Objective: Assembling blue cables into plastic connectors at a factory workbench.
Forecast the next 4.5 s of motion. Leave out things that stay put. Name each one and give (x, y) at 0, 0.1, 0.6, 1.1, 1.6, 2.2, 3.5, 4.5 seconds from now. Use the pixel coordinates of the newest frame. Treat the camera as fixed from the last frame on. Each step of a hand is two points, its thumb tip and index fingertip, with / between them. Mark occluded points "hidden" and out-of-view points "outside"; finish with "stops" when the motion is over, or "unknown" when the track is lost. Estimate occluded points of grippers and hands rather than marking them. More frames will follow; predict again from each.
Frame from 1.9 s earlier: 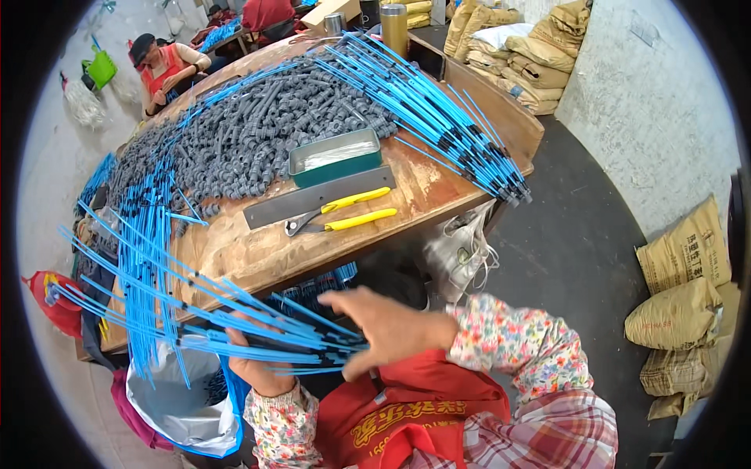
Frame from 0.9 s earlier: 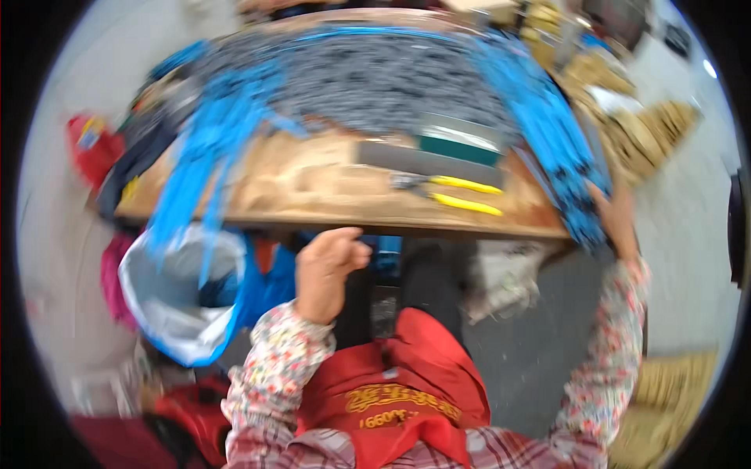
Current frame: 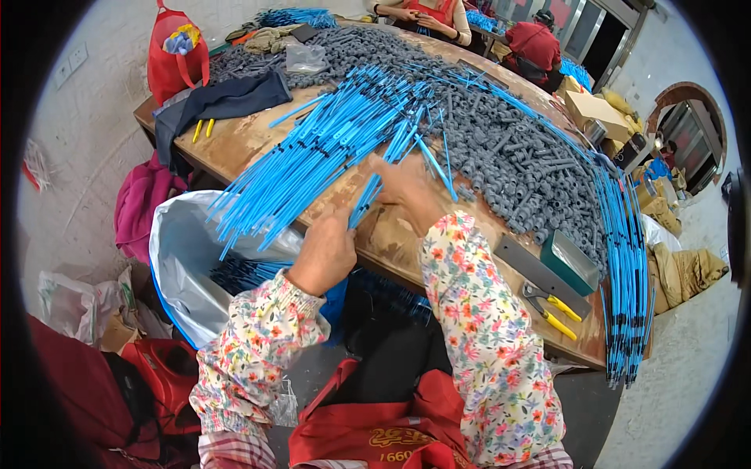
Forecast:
bunch of blue ribs with black joints: (381, 176) (392, 171) (471, 209) (579, 236) (520, 238) (567, 232) (502, 328) (485, 327)
left hand: (348, 227)/(344, 206) (365, 226)/(365, 209) (356, 188)/(348, 155) (334, 162)/(337, 140) (387, 173)/(381, 180) (389, 177)/(382, 164) (458, 230)/(449, 196) (429, 254)/(426, 218)
right hand: (372, 163)/(380, 177) (392, 140)/(395, 165) (453, 152)/(456, 165) (562, 190)/(557, 192) (520, 190)/(522, 193) (570, 217)/(566, 211) (513, 366)/(505, 365) (492, 338)/(496, 332)

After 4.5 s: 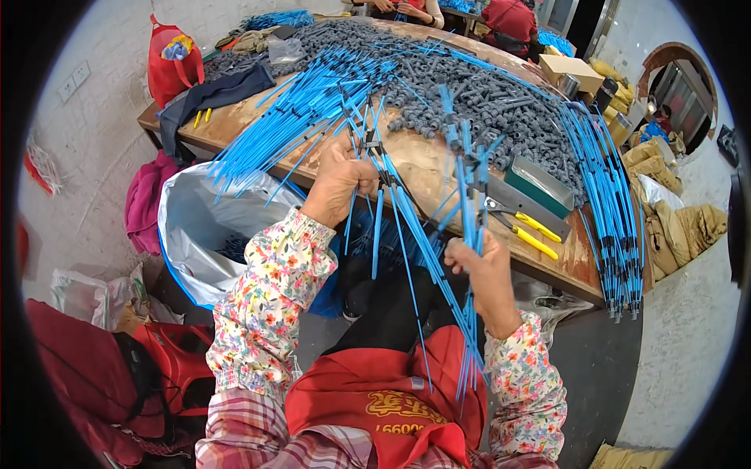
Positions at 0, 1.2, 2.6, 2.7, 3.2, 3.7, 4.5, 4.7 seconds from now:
bunch of blue ribs with black joints: (440, 234) (433, 169) (445, 163) (450, 163) (483, 148) (506, 164) (520, 171) (523, 169)
left hand: (375, 170)/(370, 143) (394, 135)/(379, 99) (426, 75)/(417, 108) (437, 74)/(427, 107) (486, 96)/(471, 110) (480, 96)/(467, 103) (508, 126)/(486, 105) (512, 119)/(496, 104)
right hand: (449, 245)/(454, 241) (410, 153)/(422, 149) (416, 198)/(427, 201) (417, 200)/(428, 203) (457, 175)/(469, 173) (474, 178)/(492, 186) (505, 157)/(519, 172) (513, 160)/(524, 162)

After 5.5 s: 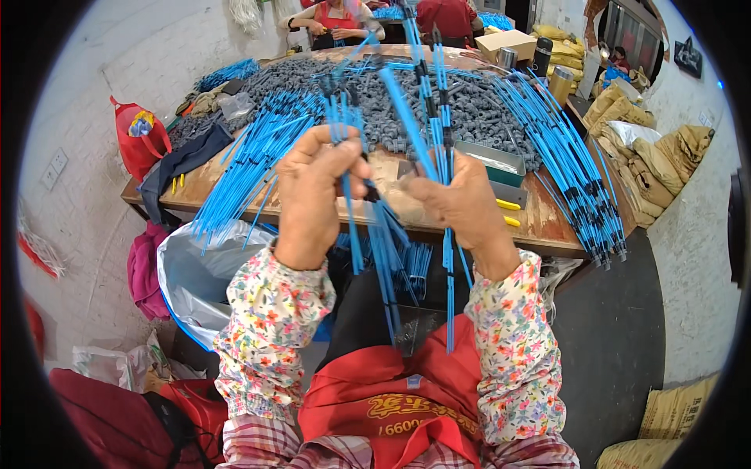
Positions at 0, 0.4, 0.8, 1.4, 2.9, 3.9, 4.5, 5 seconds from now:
bunch of blue ribs with black joints: (399, 188) (331, 191) (325, 169) (330, 162) (310, 184) (392, 114) (368, 144) (295, 236)
left hand: (348, 144)/(351, 137) (290, 123)/(290, 114) (302, 88)/(306, 85) (330, 102)/(304, 103) (265, 104)/(267, 106) (403, 65)/(391, 57) (370, 92)/(370, 86) (269, 220)/(274, 203)
right hand: (411, 175)/(422, 171) (406, 186)/(419, 189) (403, 206)/(410, 221) (399, 197)/(401, 216) (498, 160)/(496, 175) (413, 129)/(417, 140) (509, 142)/(484, 186) (308, 237)/(329, 283)

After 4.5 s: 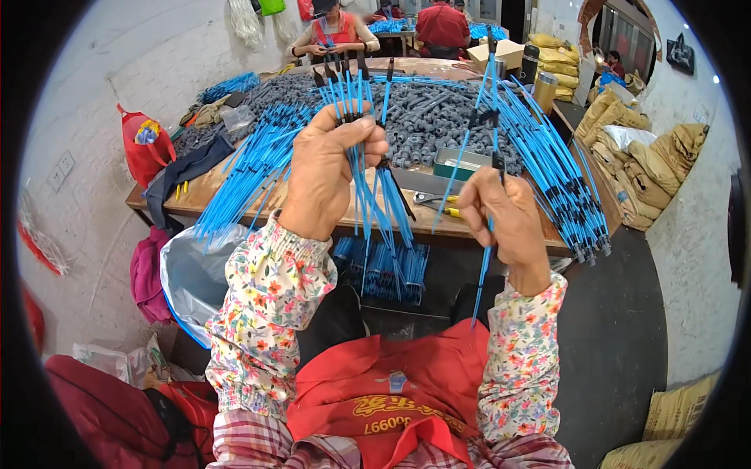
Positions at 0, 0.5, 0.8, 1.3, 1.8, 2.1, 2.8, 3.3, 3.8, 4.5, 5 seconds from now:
bunch of blue ribs with black joints: (366, 164) (302, 244) (271, 264) (268, 256) (257, 267) (274, 261) (296, 243) (321, 225) (413, 218) (422, 235) (436, 214)
single blue rib with black joints: hidden hidden hidden (341, 126) (331, 204) (403, 145) (325, 231) (335, 223) hidden hidden hidden
left hand: (368, 118)/(368, 112) (281, 230)/(284, 215) (246, 253)/(247, 242) (244, 258)/(245, 246) (231, 267)/(237, 260) (264, 248)/(272, 241) (285, 223)/(292, 213) (289, 185)/(299, 182) (428, 238)/(431, 219) (433, 239)/(437, 232) (442, 213)/(448, 207)
right hand: (488, 163)/(467, 201) (314, 245)/(331, 285) (284, 277)/(307, 283) (312, 140)/(318, 149) (324, 134)/(331, 133) (377, 76)/(377, 82) (348, 245)/(355, 262) (387, 236)/(379, 236) (474, 208)/(474, 204) (478, 164)/(480, 164) (478, 144)/(476, 144)

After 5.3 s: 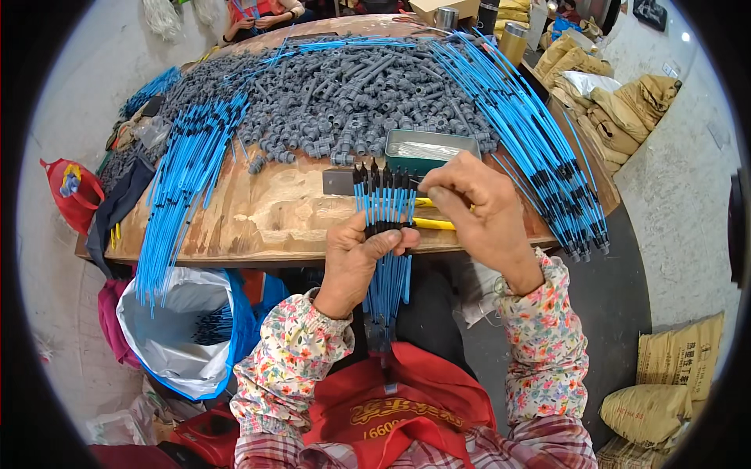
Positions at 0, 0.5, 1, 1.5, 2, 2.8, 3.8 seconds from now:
thin metal wire: (417, 188) (417, 180) (414, 175) (400, 174) (391, 174) (383, 174) (381, 175)
left hand: (396, 231)/(403, 223) (398, 232)/(405, 221) (397, 233)/(404, 220) (394, 227)/(399, 218) (391, 222)/(401, 219) (380, 216)/(399, 216) (375, 215)/(398, 216)
right hand: (439, 191)/(432, 186) (438, 188)/(431, 178) (437, 178)/(425, 168) (426, 176)/(410, 167) (420, 172)/(400, 166) (416, 176)/(395, 169) (413, 176)/(390, 168)

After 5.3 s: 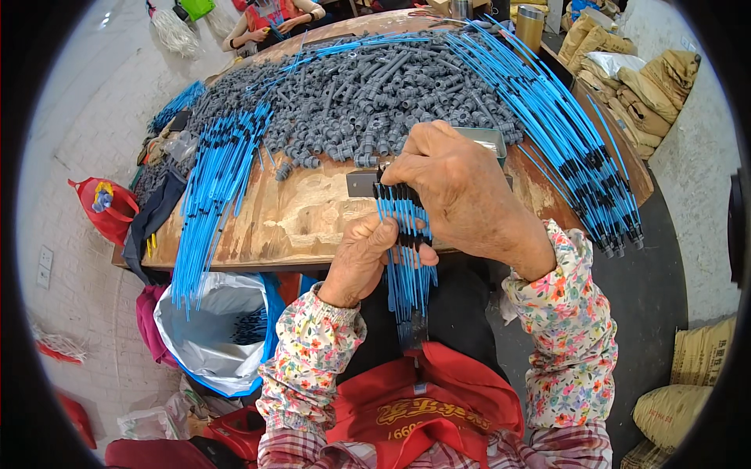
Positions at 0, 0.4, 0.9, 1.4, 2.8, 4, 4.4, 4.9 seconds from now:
bunch of blue ribs with black joints: (408, 244) (411, 281) (395, 244) (401, 246) stops
thin metal wire: (387, 183) (391, 192) (395, 200) (390, 213) (400, 204) stops
thin metal wire: hidden hidden hidden hidden (431, 185) (424, 188) (412, 186) (413, 189)
left hand: (389, 220)/(420, 223) (412, 229)/(420, 220) (405, 255)/(411, 240) (414, 257)/(420, 240) (416, 252)/(421, 235) (417, 255)/(421, 237) (416, 254)/(421, 234) (418, 253)/(423, 228)
right hand: (410, 186)/(401, 176) (395, 187)/(369, 150) (464, 126)/(465, 126) (460, 140)/(465, 141) (463, 192)/(449, 182) (456, 189)/(441, 180) (447, 190)/(428, 177) (447, 195)/(428, 185)

